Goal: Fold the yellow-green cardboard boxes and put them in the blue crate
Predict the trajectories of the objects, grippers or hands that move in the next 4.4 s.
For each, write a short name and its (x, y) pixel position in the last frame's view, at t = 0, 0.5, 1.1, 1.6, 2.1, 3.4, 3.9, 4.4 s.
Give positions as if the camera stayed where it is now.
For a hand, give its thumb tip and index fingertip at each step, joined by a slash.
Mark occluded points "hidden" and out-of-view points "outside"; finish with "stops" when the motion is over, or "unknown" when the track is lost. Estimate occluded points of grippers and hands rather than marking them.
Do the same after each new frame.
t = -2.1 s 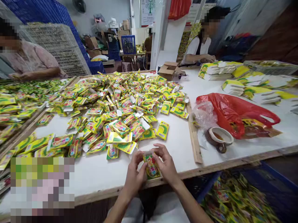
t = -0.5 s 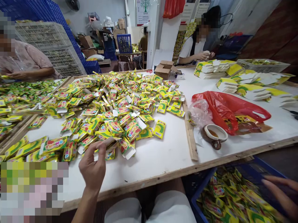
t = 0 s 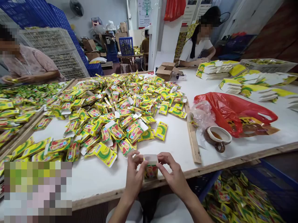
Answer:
yellow-green cardboard box: (126, 147) (126, 147) (126, 147) (126, 147) (127, 146) (147, 169) (147, 169) hidden
left hand: (146, 160)/(142, 154) (146, 162)/(148, 160) (147, 158)/(148, 156) (147, 162)/(149, 160) (130, 146)/(133, 145) (145, 161)/(147, 158) (145, 159)/(147, 158) (137, 154)/(130, 145)
right hand: (158, 164)/(156, 159) (152, 157)/(148, 158) (150, 157)/(148, 157) (149, 159)/(146, 159) (222, 175)/(218, 170) (149, 158)/(147, 158) (149, 157)/(147, 158) unknown

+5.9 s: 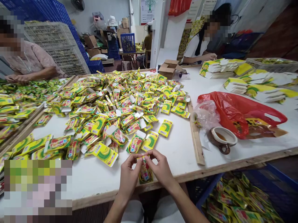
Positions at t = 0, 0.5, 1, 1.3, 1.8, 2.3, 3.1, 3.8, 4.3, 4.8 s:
yellow-green cardboard box: (136, 143) (136, 143) (141, 155) (142, 169) (138, 171) (139, 172) hidden hidden hidden hidden
yellow-green cardboard box: (106, 154) (106, 154) (106, 154) (106, 154) (106, 154) (106, 154) (95, 150) (141, 173) stops
left hand: (143, 159)/(144, 157) (140, 160)/(143, 160) (139, 153)/(133, 142) (139, 169)/(137, 155) (134, 165)/(135, 160) (136, 162)/(136, 161) (102, 161)/(102, 156) (137, 166)/(139, 164) (139, 165)/(141, 162) (138, 166)/(140, 165)
right hand: (146, 157)/(144, 158) (152, 161)/(150, 162) (195, 173)/(192, 169) (147, 164)/(144, 157) (142, 160)/(138, 157) (140, 159)/(138, 160) (200, 179)/(198, 175) (144, 162)/(141, 164) stops

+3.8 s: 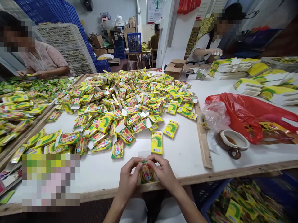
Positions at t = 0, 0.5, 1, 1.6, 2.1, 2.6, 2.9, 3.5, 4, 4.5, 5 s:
yellow-green cardboard box: (157, 142) (157, 142) (157, 142) (159, 144) (151, 165) (147, 167) (148, 170) (149, 171) (148, 171) (156, 172) hidden
yellow-green cardboard box: (126, 135) (126, 135) (126, 135) (126, 135) (126, 135) (126, 135) (126, 135) (126, 135) (126, 135) (126, 135) (133, 140)
left hand: (143, 165)/(145, 163) (145, 164)/(146, 161) (144, 165)/(145, 164) (162, 153)/(157, 144) (147, 169)/(150, 159) (147, 163)/(145, 154) (143, 162)/(146, 159) (144, 162)/(145, 159) (146, 162)/(147, 160) (140, 159)/(140, 154) (133, 141)/(125, 132)
right hand: (150, 161)/(147, 163) (148, 162)/(147, 161) (148, 163)/(146, 163) (215, 185)/(211, 179) (156, 161)/(158, 153) (154, 161)/(152, 155) (151, 161)/(149, 157) (152, 158)/(150, 159) (150, 160)/(148, 160) (164, 164)/(160, 164) (190, 182)/(185, 179)

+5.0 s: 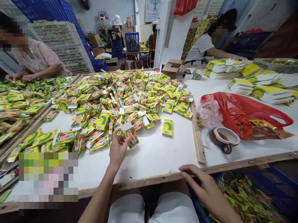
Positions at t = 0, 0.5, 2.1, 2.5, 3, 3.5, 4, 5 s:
yellow-green cardboard box: (130, 136) (145, 165) hidden hidden hidden hidden hidden hidden
yellow-green cardboard box: (115, 146) (115, 146) (127, 153) (139, 160) (139, 166) (141, 166) hidden hidden
yellow-green cardboard box: (100, 144) (100, 144) (100, 144) (100, 144) (100, 144) (100, 144) (101, 143) (139, 162)
left hand: (130, 139)/(122, 130) (141, 163)/(140, 153) (128, 155)/(121, 149) (136, 161)/(131, 150) (136, 158)/(137, 154) (138, 155)/(140, 154) (108, 144)/(101, 137) (128, 166)/(126, 158)
right hand: (183, 174)/(179, 172) (149, 156)/(147, 154) (188, 178)/(186, 173) (145, 159)/(146, 148) (144, 154)/(141, 151) (143, 154)/(141, 155) (219, 173)/(218, 172) (142, 160)/(142, 151)

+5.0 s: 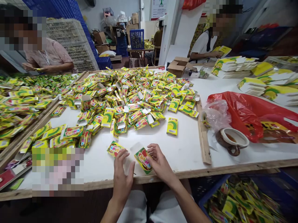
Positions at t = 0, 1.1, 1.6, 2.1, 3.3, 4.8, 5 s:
yellow-green cardboard box: (115, 150) (115, 150) (115, 150) (119, 152) (145, 164) hidden hidden
left hand: (132, 163)/(130, 154) (144, 154)/(144, 152) (141, 156)/(143, 153) (124, 155)/(125, 151) (141, 155)/(139, 152) (110, 139)/(116, 130) (109, 137)/(116, 133)
right hand: (146, 157)/(147, 149) (149, 152)/(147, 153) (150, 155)/(148, 155) (181, 167)/(179, 169) (149, 153)/(146, 152) unknown

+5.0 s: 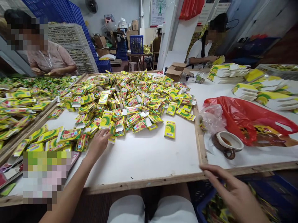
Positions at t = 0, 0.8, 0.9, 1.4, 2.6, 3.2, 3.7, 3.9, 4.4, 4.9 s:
yellow-green cardboard box: (111, 133) (145, 166) (144, 165) (145, 166) (147, 165) (191, 179) hidden hidden hidden hidden
yellow-green cardboard box: (139, 126) (139, 126) (139, 126) (139, 126) (139, 126) (139, 126) (142, 124) (151, 153) (149, 165) (150, 166)
left hand: (107, 139)/(114, 135) (139, 161)/(140, 158) (140, 159)/(140, 158) (143, 156)/(144, 156) (145, 155)/(144, 152) (144, 147)/(144, 142) (143, 135)/(146, 127) (154, 162)/(150, 144) (146, 159)/(147, 156) (147, 155)/(148, 154)
right hand: (198, 172)/(195, 167) (150, 159)/(148, 155) (149, 156)/(148, 156) (148, 155)/(146, 157) (146, 154)/(147, 155) (188, 164)/(187, 163) (167, 160)/(168, 154) (153, 153)/(160, 144) (152, 155)/(150, 156) (153, 153)/(151, 153)

